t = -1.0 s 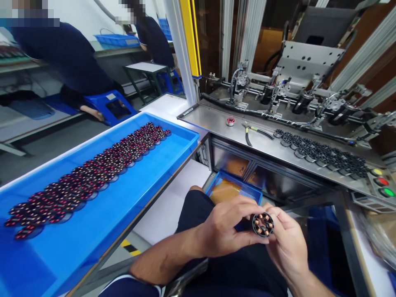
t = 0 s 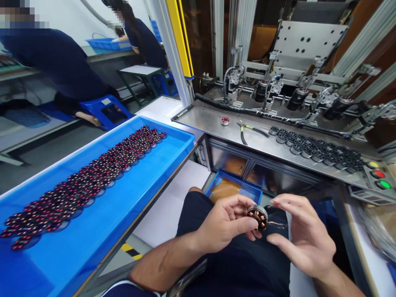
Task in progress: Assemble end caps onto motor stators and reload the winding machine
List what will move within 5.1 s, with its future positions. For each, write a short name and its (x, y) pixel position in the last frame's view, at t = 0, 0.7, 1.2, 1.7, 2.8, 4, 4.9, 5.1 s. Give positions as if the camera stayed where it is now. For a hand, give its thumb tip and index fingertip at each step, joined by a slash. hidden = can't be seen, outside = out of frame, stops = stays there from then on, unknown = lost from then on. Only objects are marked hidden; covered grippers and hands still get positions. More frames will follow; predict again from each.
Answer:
stator with copper windings: (257, 219) (258, 230) (248, 225) (242, 213) (251, 205) (262, 220) (253, 214) (258, 217)
left hand: (261, 225)/(257, 212) (239, 205)/(261, 210) (232, 241)/(241, 201) (234, 234)/(233, 201) (254, 225)/(250, 197) (270, 248)/(270, 210) (255, 223)/(265, 206) (252, 221)/(271, 204)
right hand: (270, 231)/(283, 206) (275, 227)/(269, 232) unknown

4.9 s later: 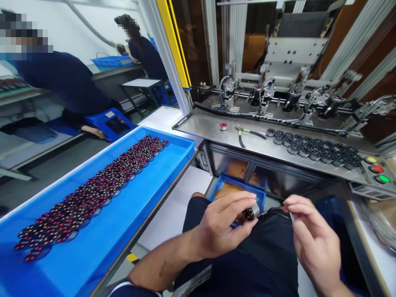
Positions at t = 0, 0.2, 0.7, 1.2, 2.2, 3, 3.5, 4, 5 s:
stator with copper windings: (251, 212) (255, 214) (249, 231) (238, 224) (200, 195) (231, 200) (232, 202) (230, 206) (232, 209)
green and black cutting pliers: (244, 133) (244, 133) (244, 133) (244, 133) (254, 132) (258, 230) (256, 232) (255, 236) (253, 230)
left hand: (253, 221)/(260, 203) (251, 220)/(265, 200) (251, 241)/(261, 227) (243, 244)/(247, 217) (198, 193)/(200, 188) (237, 212)/(237, 191) (237, 213)/(237, 192) (230, 209)/(232, 200) (233, 217)/(235, 206)
right hand: (289, 220)/(286, 215) (260, 235)/(264, 229) (281, 216)/(277, 218) (262, 224)/(255, 226) (246, 127)/(247, 128) (254, 247)/(249, 218) (255, 246)/(245, 220) (257, 246)/(245, 221) (256, 240)/(245, 213)

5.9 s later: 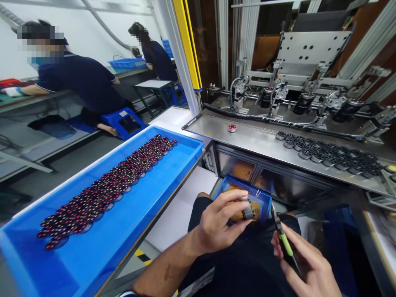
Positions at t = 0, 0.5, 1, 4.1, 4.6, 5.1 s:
stator with copper windings: (247, 211) (249, 213) (248, 214) (80, 240) (64, 233) hidden
green and black cutting pliers: (282, 237) (279, 240) (276, 244) hidden hidden (255, 137)
left hand: (248, 219)/(250, 205) (245, 219)/(252, 211) (244, 221)/(249, 211) (96, 232)/(92, 227) (74, 228)/(68, 225) (146, 163)/(143, 150)

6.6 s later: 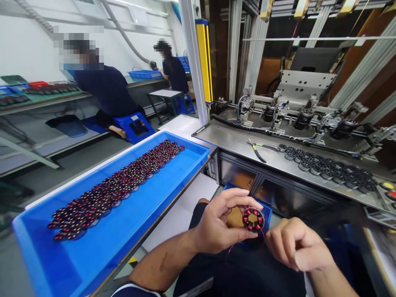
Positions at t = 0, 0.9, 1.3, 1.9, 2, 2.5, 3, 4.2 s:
stator with red windings: (253, 220) (252, 211) (249, 212) (254, 215) (252, 211) (254, 219) (250, 219) (247, 219)
left hand: (256, 238)/(246, 193) (253, 225)/(252, 191) (255, 229)/(247, 192) (257, 229)/(260, 205) (260, 232)/(260, 202) (263, 231)/(262, 208) (258, 231)/(259, 208) (255, 237)/(254, 207)
right hand: (288, 259)/(292, 270) (272, 216)/(263, 229) (259, 232)/(262, 249) (266, 215)/(268, 225) (266, 216)/(266, 226) (268, 221)/(267, 225) (264, 214)/(266, 217) (266, 227)/(264, 222)

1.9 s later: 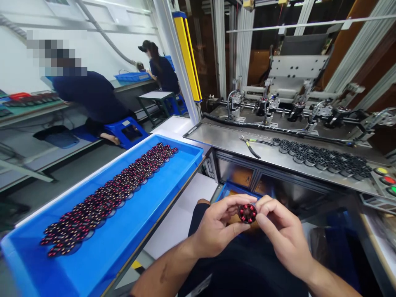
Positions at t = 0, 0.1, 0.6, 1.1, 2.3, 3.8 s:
stator with red windings: (247, 214) (245, 210) (248, 217) (243, 218) (240, 218) (254, 221)
left hand: (250, 228)/(251, 203) (252, 231)/(251, 200) (256, 230)/(253, 207) (251, 230)/(249, 207) (247, 237)/(243, 206) (262, 249)/(257, 209)
right hand: (257, 214)/(260, 223) (258, 214)/(258, 224) (260, 219)/(259, 223) (255, 213)/(258, 215) (258, 226)/(254, 221) (273, 229)/(266, 236)

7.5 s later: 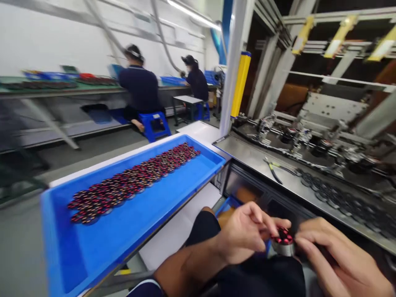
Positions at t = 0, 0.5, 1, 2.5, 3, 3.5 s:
stator with red windings: (283, 241) (292, 229) (292, 246) (288, 225) (296, 238) (298, 245)
left hand: (269, 256)/(263, 224) (287, 246)/(288, 222) (285, 227)/(301, 272) (295, 247)/(286, 224) (297, 261)/(289, 239) (310, 276)/(298, 232)
right hand: (300, 247)/(297, 249) (310, 237)/(308, 247) (311, 244)/(307, 253) (301, 238)/(297, 261) (313, 247)/(289, 248) (295, 254)/(306, 238)

